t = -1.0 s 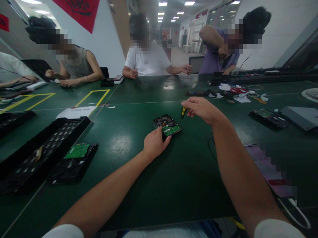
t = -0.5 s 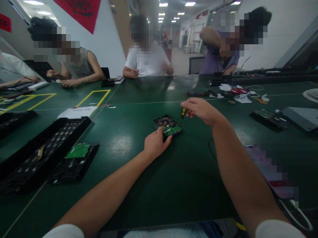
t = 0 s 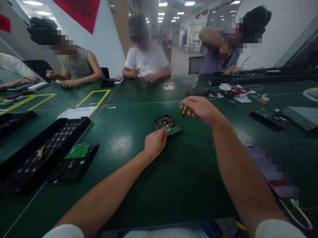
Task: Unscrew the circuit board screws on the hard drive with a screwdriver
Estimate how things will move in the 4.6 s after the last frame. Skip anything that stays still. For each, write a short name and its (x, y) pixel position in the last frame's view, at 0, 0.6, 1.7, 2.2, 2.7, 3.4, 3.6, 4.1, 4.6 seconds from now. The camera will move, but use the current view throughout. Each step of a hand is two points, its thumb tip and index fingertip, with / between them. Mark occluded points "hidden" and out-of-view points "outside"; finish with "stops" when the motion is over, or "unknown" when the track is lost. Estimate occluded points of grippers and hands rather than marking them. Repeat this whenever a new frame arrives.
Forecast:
left hand: (166, 133)/(167, 132) (172, 137)/(168, 130) stops

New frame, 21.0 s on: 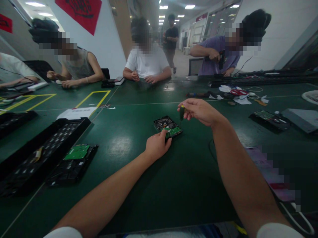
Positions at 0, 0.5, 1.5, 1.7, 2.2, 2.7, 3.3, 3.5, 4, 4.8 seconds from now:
right hand: (180, 104)/(181, 108) (184, 105)/(188, 107) (182, 104)/(183, 106) (181, 104)/(181, 107) (183, 106)/(184, 106) (181, 105)/(184, 107) (182, 104)/(179, 106) (181, 106)/(180, 105) (180, 104)/(182, 107) (182, 104)/(182, 107)

